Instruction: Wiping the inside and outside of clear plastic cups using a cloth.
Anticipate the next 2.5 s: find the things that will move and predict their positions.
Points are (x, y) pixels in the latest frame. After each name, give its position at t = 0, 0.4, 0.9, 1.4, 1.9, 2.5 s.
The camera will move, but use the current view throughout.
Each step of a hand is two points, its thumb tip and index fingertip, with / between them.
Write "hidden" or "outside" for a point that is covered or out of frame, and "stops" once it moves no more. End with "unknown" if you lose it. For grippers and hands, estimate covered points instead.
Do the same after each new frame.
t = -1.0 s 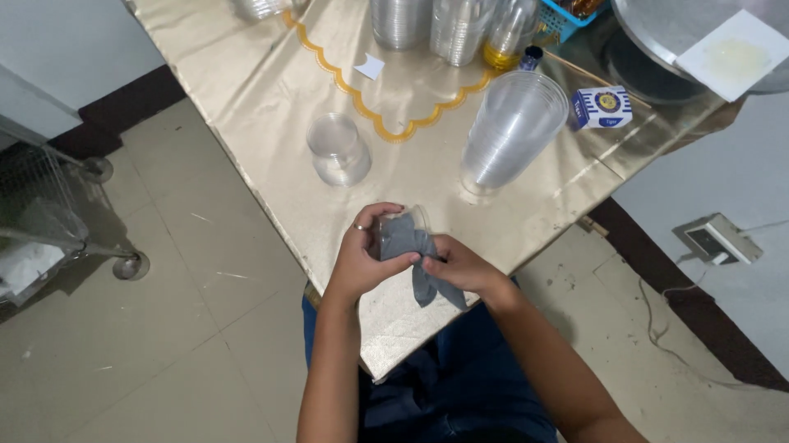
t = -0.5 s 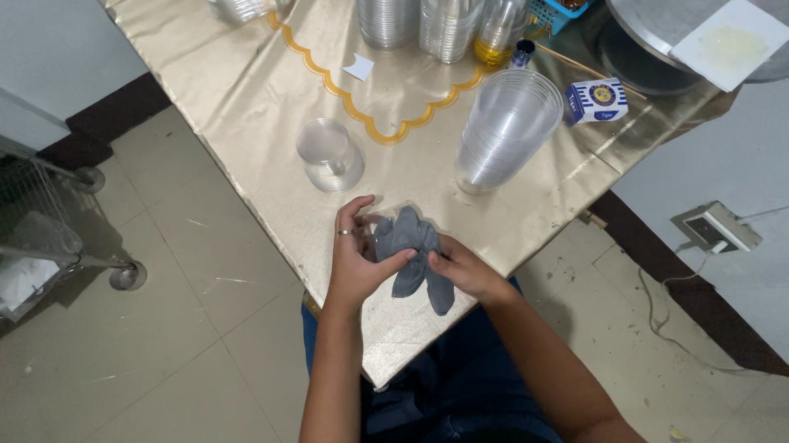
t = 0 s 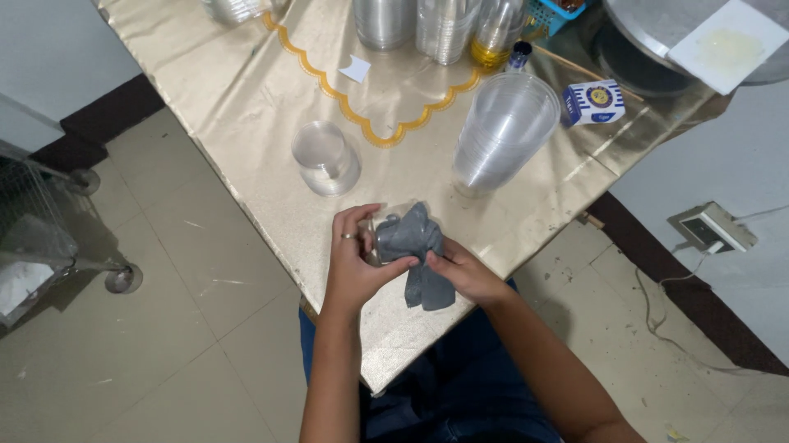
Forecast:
left hand: (417, 263)/(378, 205) (407, 263)/(377, 200) (388, 245)/(358, 198) (404, 255)/(374, 203) (401, 255)/(386, 211) (403, 259)/(368, 204)
right hand: (428, 255)/(413, 242) (417, 248)/(396, 226) (411, 268)/(395, 241) (430, 228)/(415, 242) (411, 241)/(406, 242) (417, 248)/(411, 251)

